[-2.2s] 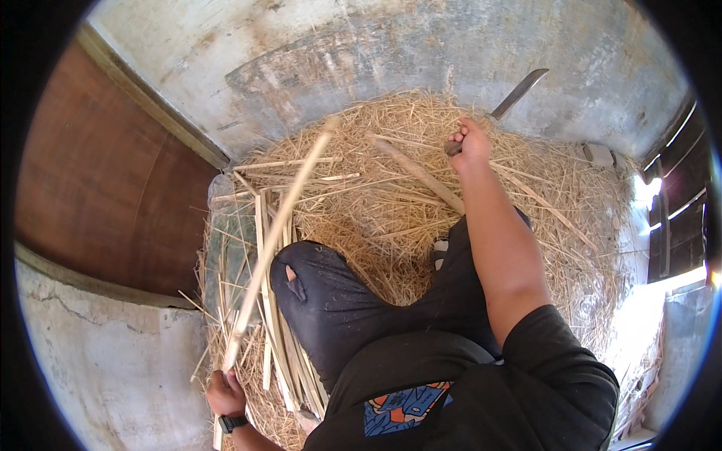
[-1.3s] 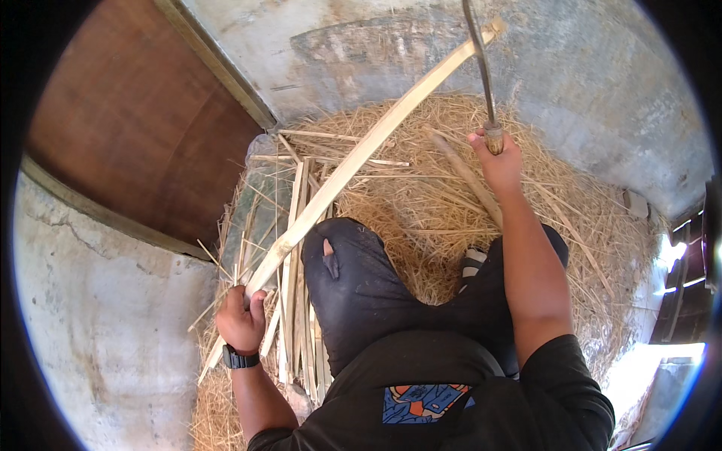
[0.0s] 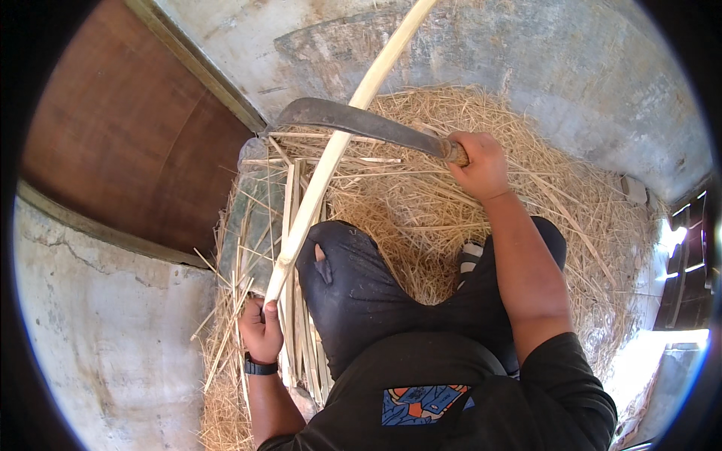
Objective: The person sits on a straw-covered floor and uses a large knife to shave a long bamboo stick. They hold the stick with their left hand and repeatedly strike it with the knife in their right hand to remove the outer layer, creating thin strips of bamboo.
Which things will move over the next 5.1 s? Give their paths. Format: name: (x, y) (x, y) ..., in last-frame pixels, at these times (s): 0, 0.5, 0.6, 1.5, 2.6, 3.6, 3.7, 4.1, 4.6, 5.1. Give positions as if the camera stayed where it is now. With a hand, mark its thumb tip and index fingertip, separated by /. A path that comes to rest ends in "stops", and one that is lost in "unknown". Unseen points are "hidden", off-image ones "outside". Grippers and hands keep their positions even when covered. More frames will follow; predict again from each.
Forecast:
long bamboo strip: (323, 175) (325, 182) (325, 180) (337, 180) (373, 189) (355, 176) (355, 175) (353, 175) (359, 169) (347, 176)
large curved knife: (378, 127) (377, 157) (382, 137) (389, 129) (405, 136) (410, 116) (406, 125) (390, 137) (346, 177) (372, 123)
left hand: (271, 301)/(271, 310) (284, 302)/(288, 317) (284, 303)/(290, 319) (285, 301)/(286, 317) (310, 288)/(296, 303) (311, 302)/(294, 309) (314, 303)/(297, 308) (312, 301)/(298, 308) (309, 300)/(305, 315) (306, 299)/(301, 316)
right hand: (452, 156)/(450, 138) (451, 160)/(449, 143) (453, 159)/(451, 142) (449, 163)/(453, 152) (440, 176)/(443, 173) (436, 164)/(442, 158) (431, 167)/(438, 161) (433, 176)/(436, 160) (416, 200)/(419, 182) (416, 175)/(418, 167)

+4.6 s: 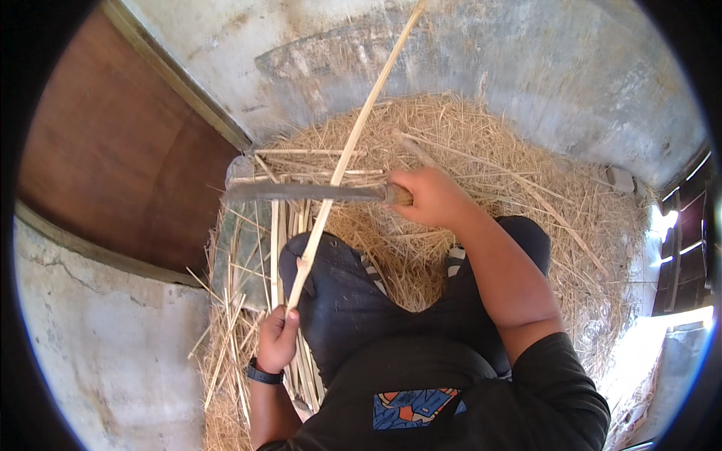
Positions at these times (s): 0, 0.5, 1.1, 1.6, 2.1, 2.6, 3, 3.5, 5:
long bamboo strip: (335, 183) (324, 190) (336, 193) (333, 192) (335, 210) (332, 222) (327, 243) (328, 254) (328, 250)
large curved knife: (322, 192) (345, 137) (334, 169) (347, 152) (340, 167) (336, 177) (378, 118) (359, 164) (397, 125)
left hand: (295, 312)/(293, 327) (292, 311)/(290, 328) (297, 314)/(287, 327) (290, 313)/(280, 324) (302, 334)/(298, 347) (307, 337)/(304, 354) (289, 371)/(291, 384) (279, 376)/(275, 385) (278, 369)/(270, 370)
right hand: (391, 208)/(392, 191) (390, 185)/(392, 176) (389, 196)/(391, 187) (390, 190)/(396, 179) (392, 198)/(395, 183) (395, 209)/(395, 194) (418, 167)/(423, 160) (421, 175)/(424, 165) (433, 168)/(436, 161)

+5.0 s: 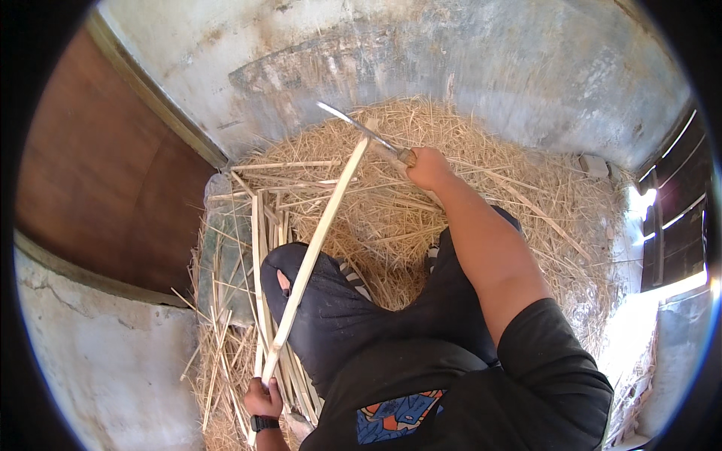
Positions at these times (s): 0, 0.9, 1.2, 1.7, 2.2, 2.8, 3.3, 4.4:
large curved knife: (368, 132) (371, 130) (322, 213) (361, 149) (364, 139) (322, 191) (322, 184) (327, 173)
left hand: (271, 381)/(264, 384) (266, 381)/(260, 389) (265, 380)/(259, 389) (275, 378)/(266, 380) (285, 378)/(286, 383) (281, 376)/(276, 379) (281, 376)/(275, 374) (280, 368)/(278, 369)
right hand: (405, 170)/(407, 164) (401, 172)/(401, 167) (378, 198)/(376, 192) (399, 180)/(407, 178) (388, 170)/(389, 160) (387, 186)/(385, 177) (388, 184)/(383, 174) (379, 192)/(385, 180)

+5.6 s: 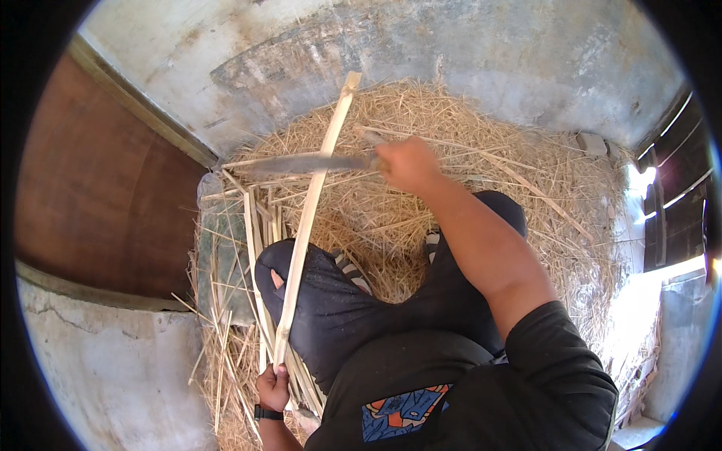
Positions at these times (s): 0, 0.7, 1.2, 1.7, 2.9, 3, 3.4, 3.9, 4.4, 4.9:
long bamboo strip: (302, 237) (308, 251) (312, 243) (306, 242) (318, 237) (314, 238) (312, 235) (313, 236) (313, 235) (305, 240)
large curved knife: (319, 163) (364, 96) (341, 117) (318, 151) (417, 94) (406, 81) (341, 109) (348, 113) (363, 114) (321, 153)
right hand: (382, 165)/(381, 156) (401, 141)/(404, 130) (394, 150)/(398, 140) (379, 164)/(380, 155) (406, 137)/(423, 134) (399, 134)/(413, 129) (387, 152)/(390, 138) (393, 149)/(393, 136) (393, 150)/(392, 139) (387, 166)/(385, 153)

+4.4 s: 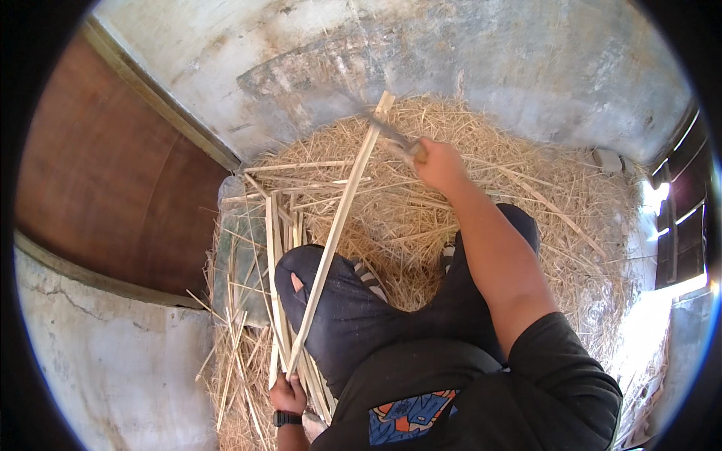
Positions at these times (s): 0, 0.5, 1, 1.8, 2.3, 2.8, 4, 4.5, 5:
long bamboo strip: (332, 244) (324, 248) (334, 248) (315, 228) (307, 238) (340, 228) (305, 215) (316, 234) (338, 221)
large curved knife: (385, 127) (344, 164) (352, 164) (406, 98) (402, 96) (422, 79) (327, 163) (323, 193) (324, 168)
left hand: (294, 374)/(290, 376) (291, 374)/(287, 374) (288, 371)/(283, 374) (274, 367)/(274, 376) (275, 372)/(276, 383) (297, 365)/(296, 374) (299, 304)/(284, 311) (311, 315)/(297, 321) (321, 335)/(316, 338)
right hand: (413, 163)/(412, 153) (407, 179)/(405, 166) (414, 178)/(409, 167) (439, 145)/(439, 134) (431, 145)/(433, 136) (427, 141)/(436, 130) (402, 185)/(395, 174) (393, 204)/(381, 193) (388, 195)/(390, 186)

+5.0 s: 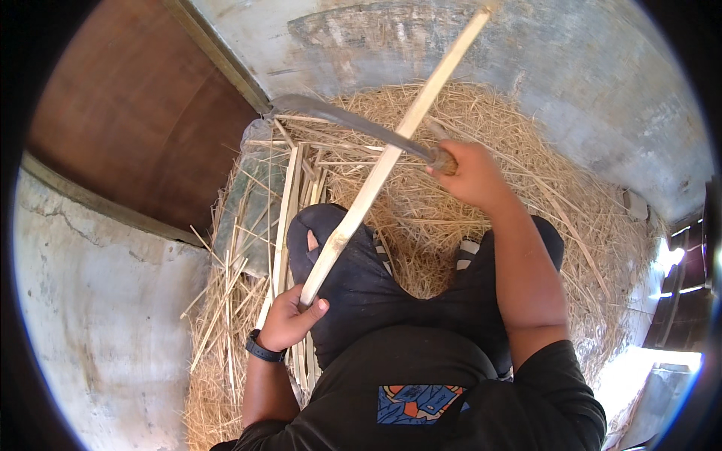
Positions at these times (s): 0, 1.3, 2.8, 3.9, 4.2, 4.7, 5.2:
long bamboo strip: (371, 187) (356, 177) (345, 230) (363, 233) (360, 221) (360, 218) (349, 217)
large curved knife: (370, 129) (378, 168) (358, 205) (359, 218) (410, 122) (376, 161) (347, 183)
left hand: (324, 302)/(318, 303) (300, 274)/(292, 286) (321, 327)/(303, 324) (323, 325)/(303, 326) (320, 322)/(302, 323) (320, 325)/(303, 332) (315, 324)/(307, 330)
right hand: (431, 173)/(435, 165) (433, 184)/(438, 176) (420, 225)/(424, 205) (423, 228)/(419, 203) (435, 180)/(441, 171) (425, 198)/(433, 180) (406, 209)/(408, 188)

